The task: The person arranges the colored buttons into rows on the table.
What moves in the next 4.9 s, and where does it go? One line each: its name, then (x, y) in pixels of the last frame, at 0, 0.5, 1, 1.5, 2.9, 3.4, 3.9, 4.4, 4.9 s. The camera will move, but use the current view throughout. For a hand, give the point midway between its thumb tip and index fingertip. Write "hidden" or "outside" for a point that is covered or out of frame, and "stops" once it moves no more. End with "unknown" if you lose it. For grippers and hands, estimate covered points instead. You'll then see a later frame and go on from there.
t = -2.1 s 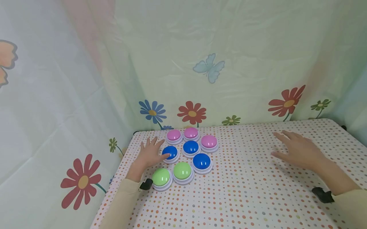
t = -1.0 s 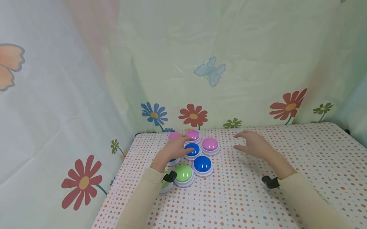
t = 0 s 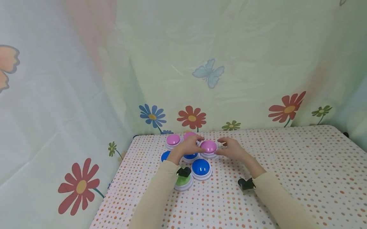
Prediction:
pink dome button: (209, 148) (209, 148) (209, 148) (214, 141) (217, 140) stops
left hand: (214, 145) (215, 147) (216, 147) (220, 140) (223, 139) (223, 138) (215, 133) (208, 145) (203, 154)
right hand: (224, 146) (221, 147) (219, 146) (224, 141) (227, 139) (227, 139) (228, 138) (223, 147) (220, 156)

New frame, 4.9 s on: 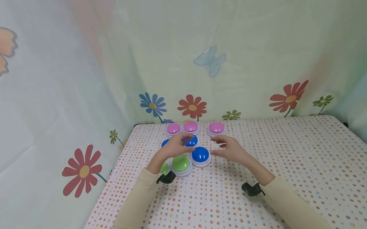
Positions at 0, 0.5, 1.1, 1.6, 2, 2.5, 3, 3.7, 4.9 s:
blue dome button: (200, 156) (200, 156) (200, 156) (200, 157) (201, 157) (203, 155) (206, 151) (216, 132) (230, 119)
left hand: (202, 144) (203, 148) (205, 154) (206, 155) (206, 156) (208, 153) (211, 149) (221, 131) (236, 119)
right hand: (219, 146) (212, 150) (211, 153) (211, 155) (211, 156) (213, 153) (216, 149) (226, 131) (240, 118)

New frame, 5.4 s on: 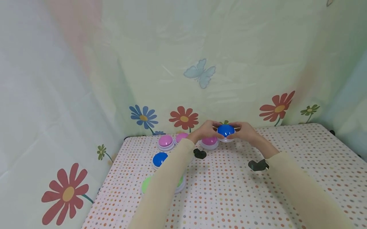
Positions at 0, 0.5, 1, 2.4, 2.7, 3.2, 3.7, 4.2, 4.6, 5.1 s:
blue dome button: (226, 132) (228, 134) (228, 137) (229, 140) stops
left hand: (232, 131) (234, 133) (234, 136) (234, 139) (234, 139) (234, 139) (235, 139) (230, 132) (222, 130) (210, 139)
right hand: (236, 131) (238, 133) (239, 135) (239, 138) (239, 138) (239, 139) (239, 139) (241, 136) (237, 134) (218, 142)

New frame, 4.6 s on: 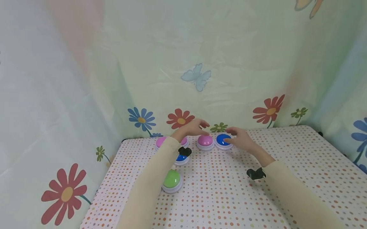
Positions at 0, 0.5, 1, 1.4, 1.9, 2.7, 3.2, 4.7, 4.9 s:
green dome button: (171, 180) (171, 180) (171, 180) (171, 180) (171, 180) (171, 180) (172, 181) (197, 149) (204, 144)
left hand: (218, 131) (206, 140) (193, 148) (184, 162) (178, 167) (178, 179) (178, 179) (203, 149) (210, 144)
right hand: (232, 135) (214, 142) (198, 154) (189, 165) (183, 176) (182, 178) (181, 179) (205, 149) (212, 144)

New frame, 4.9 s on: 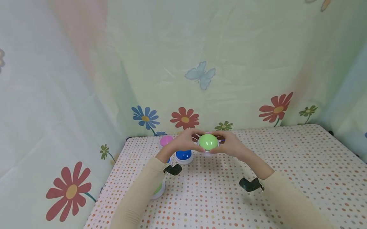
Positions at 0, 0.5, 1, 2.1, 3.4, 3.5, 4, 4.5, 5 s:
green dome button: (208, 143) (220, 133) (230, 128) (244, 129) (248, 135) stops
left hand: (214, 143) (226, 133) (237, 128) (248, 129) (253, 135) stops
right hand: (217, 143) (229, 133) (238, 127) (251, 128) (257, 134) stops

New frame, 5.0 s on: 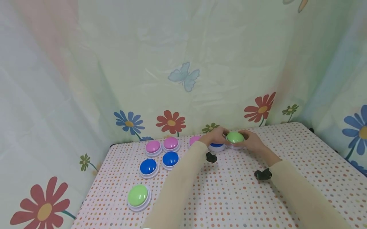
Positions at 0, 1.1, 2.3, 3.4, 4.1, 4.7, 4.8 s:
blue dome button: (170, 160) (170, 160) (171, 159) (171, 158) (177, 153) (194, 143) (198, 141)
left hand: (239, 137) (199, 140) (173, 155) (176, 156) (182, 152) (199, 142) (203, 139)
right hand: (245, 137) (209, 139) (183, 155) (180, 155) (185, 151) (203, 141) (207, 139)

